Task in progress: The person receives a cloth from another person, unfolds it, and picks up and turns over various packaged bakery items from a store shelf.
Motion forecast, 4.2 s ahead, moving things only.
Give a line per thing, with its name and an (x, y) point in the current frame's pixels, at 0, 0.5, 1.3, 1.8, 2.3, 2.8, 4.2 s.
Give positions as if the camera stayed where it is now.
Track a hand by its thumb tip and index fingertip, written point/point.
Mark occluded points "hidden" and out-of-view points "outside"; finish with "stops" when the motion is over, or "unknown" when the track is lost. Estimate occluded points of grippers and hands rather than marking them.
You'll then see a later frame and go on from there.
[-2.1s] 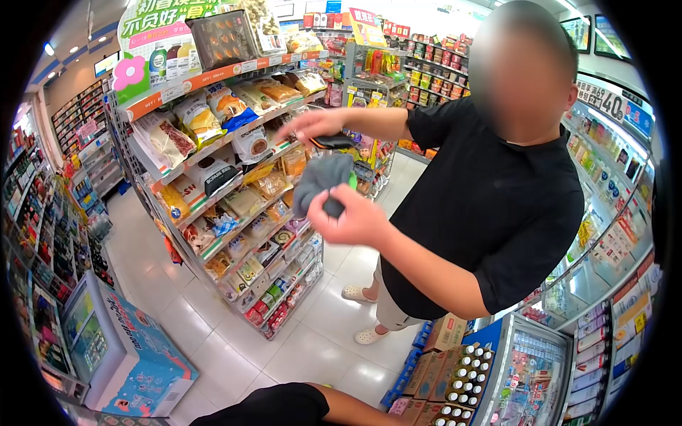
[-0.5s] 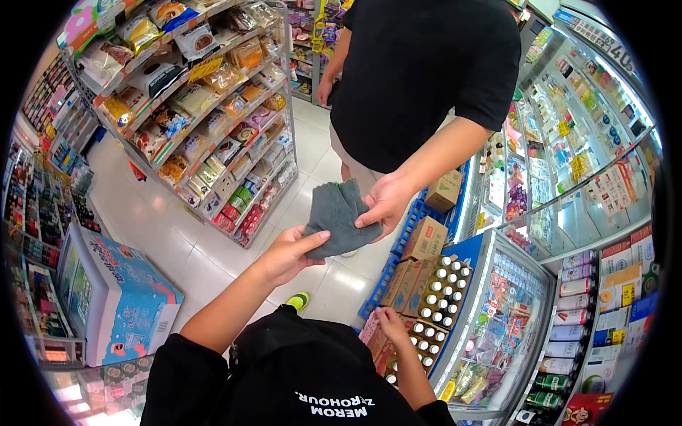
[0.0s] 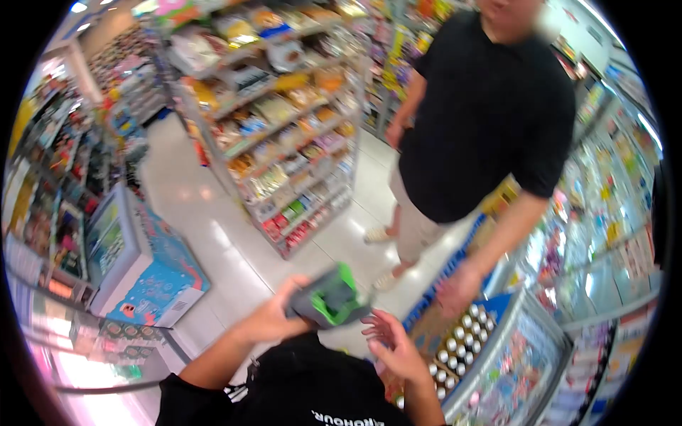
green and gray cloth: (329, 299) (316, 348) (274, 255) (224, 136) (249, 108) (257, 116) (208, 149)
left hand: (313, 325)/(313, 286) (298, 353)/(296, 336) (270, 266)/(282, 255) (240, 161)/(240, 170) (226, 109)/(226, 120) (225, 90)/(235, 90) (178, 120)/(194, 120)
right hand: (370, 344)/(374, 318) (347, 349)/(351, 355) (271, 264)/(273, 257) (235, 169)/(242, 170) (235, 112)/(237, 115) (251, 109)/(253, 98) (265, 127)/(243, 124)

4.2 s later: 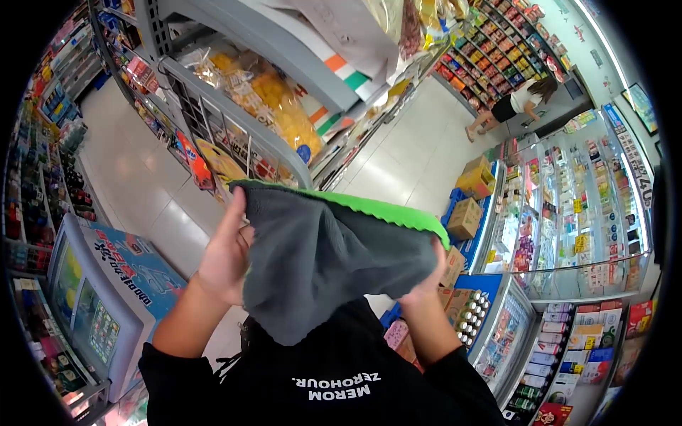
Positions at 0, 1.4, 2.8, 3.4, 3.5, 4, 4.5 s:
green and gray cloth: (330, 253) (423, 347) (280, 321) (246, 337) (244, 342) (265, 364) (406, 330)
left hand: (235, 193)/(298, 202) (366, 364)/(380, 362) (272, 337)/(269, 316) (236, 365)/(222, 360) (233, 368)/(221, 363) (266, 373)/(264, 352) (410, 328)/(410, 301)
right hand: (442, 227)/(405, 216) (467, 314)/(454, 319) (293, 352)/(281, 328) (269, 338)/(263, 320) (263, 349)/(256, 330) (301, 375)/(290, 361) (424, 331)/(429, 326)

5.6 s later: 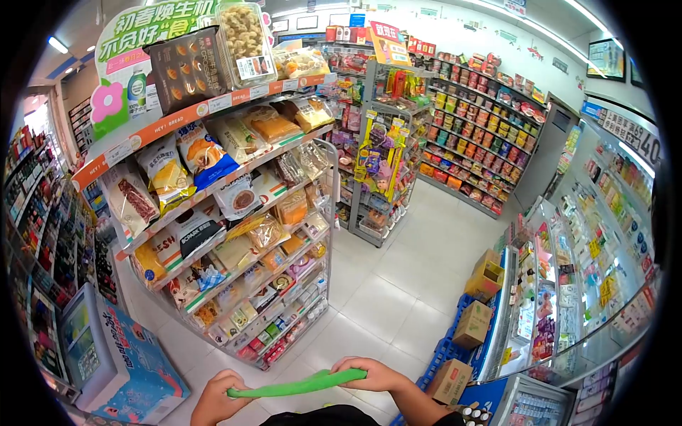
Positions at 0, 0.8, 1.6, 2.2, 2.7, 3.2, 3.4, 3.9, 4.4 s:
green and gray cloth: (298, 386) (261, 394) (183, 418) (193, 384) (204, 312) (211, 303) (195, 322) outside outside
left hand: (255, 398)/(245, 394) (204, 370)/(213, 373) outside/(179, 424) (200, 397)/(190, 387) (218, 314)/(192, 303) (186, 314)/(189, 310) (177, 337)/(181, 331) outside outside
right hand: (342, 383)/(337, 376) (310, 377)/(311, 378) (197, 424)/(200, 417) (210, 367)/(194, 347) (224, 309)/(193, 292) (214, 281)/(204, 278) (217, 309)/(200, 287) (248, 418)/(238, 425) outside

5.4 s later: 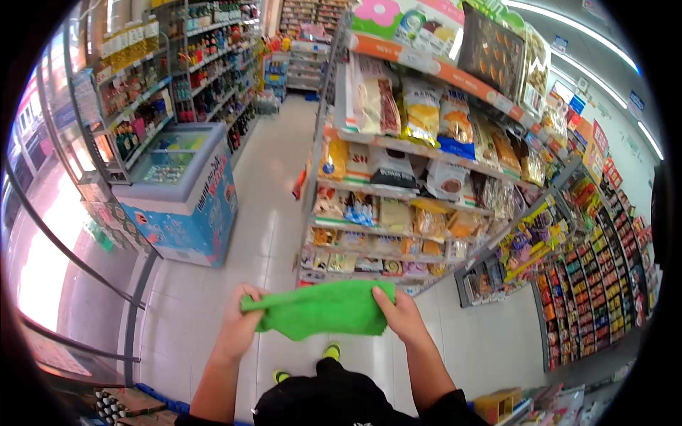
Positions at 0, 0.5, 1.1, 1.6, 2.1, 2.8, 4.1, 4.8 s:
green and gray cloth: (320, 309) (338, 292) hidden hidden (390, 362) (303, 329) (346, 275) (348, 287)
left hand: (264, 305)/(258, 300) (262, 282)/(270, 281) (240, 383)/(242, 387) (243, 374)/(241, 375) (253, 344)/(251, 338) (294, 318)/(297, 324) (344, 285)/(353, 284) (325, 279)/(331, 280)
right hand: (376, 290)/(368, 292) (397, 291)/(398, 284) (371, 425)/outside (358, 419)/(360, 419) (374, 356)/(380, 357) (328, 297)/(322, 284) (362, 295)/(358, 287) (378, 280)/(380, 273)

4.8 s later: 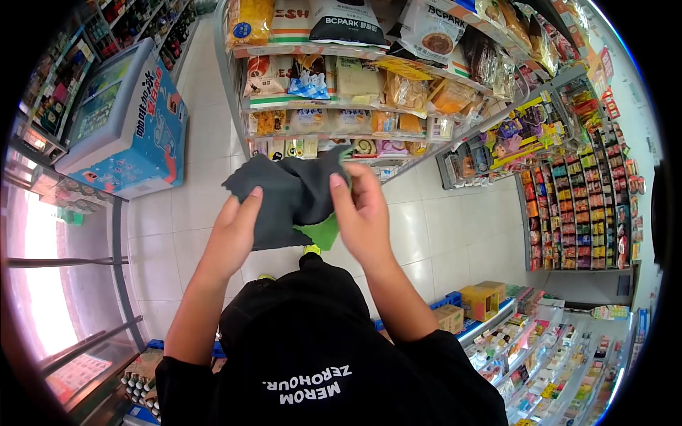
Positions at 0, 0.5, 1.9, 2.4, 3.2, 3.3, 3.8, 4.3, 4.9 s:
green and gray cloth: (290, 197) (315, 174) (303, 210) (317, 190) (356, 225) (352, 202) (342, 185) (349, 176) (370, 167)
left hand: (253, 191)/(267, 187) (295, 182)/(309, 185) (269, 162)/(290, 165) (273, 148)/(293, 153) (303, 215)/(323, 204) (306, 193)/(324, 190) (310, 152)/(324, 165) (331, 155)/(331, 147) (362, 153)/(359, 157)
right hand: (332, 181)/(337, 169) (319, 208)/(316, 180) (337, 243)/(320, 237) (353, 209)/(340, 198) (413, 206)/(406, 210) (401, 187)/(379, 177) (366, 181)/(360, 165) (375, 169)/(361, 175) (395, 163)/(379, 171)

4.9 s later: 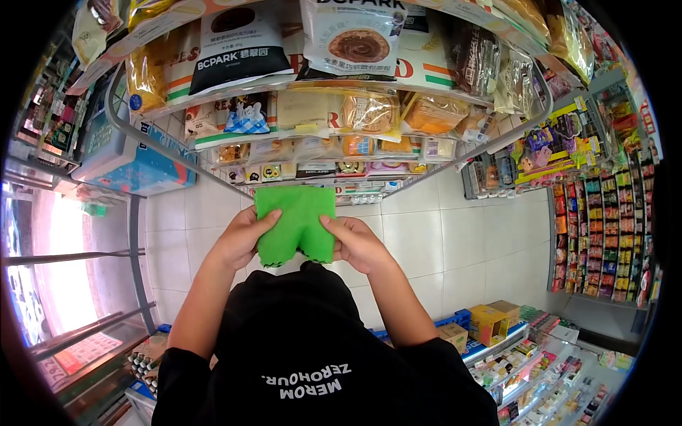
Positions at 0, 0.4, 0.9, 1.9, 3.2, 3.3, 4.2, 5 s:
green and gray cloth: (295, 223) (319, 218) (322, 188) (203, 214) (87, 243) (82, 242) (75, 229) (95, 237)
white packet of red-filled bread: (94, 27) (94, 27) (94, 27) (94, 27) hidden hidden (116, 47) (149, 154)
left hand: (277, 211)/(286, 207) (292, 193)/(304, 199) (284, 167)/(292, 162) (173, 173)/(175, 179) (74, 223)/(73, 189) (71, 221)/(69, 187) (68, 193)/(59, 154) (77, 255)/(115, 196)
right hand: (327, 217)/(313, 223) (348, 227)/(336, 210) (363, 171)/(348, 168) (247, 251)/(240, 226) unknown

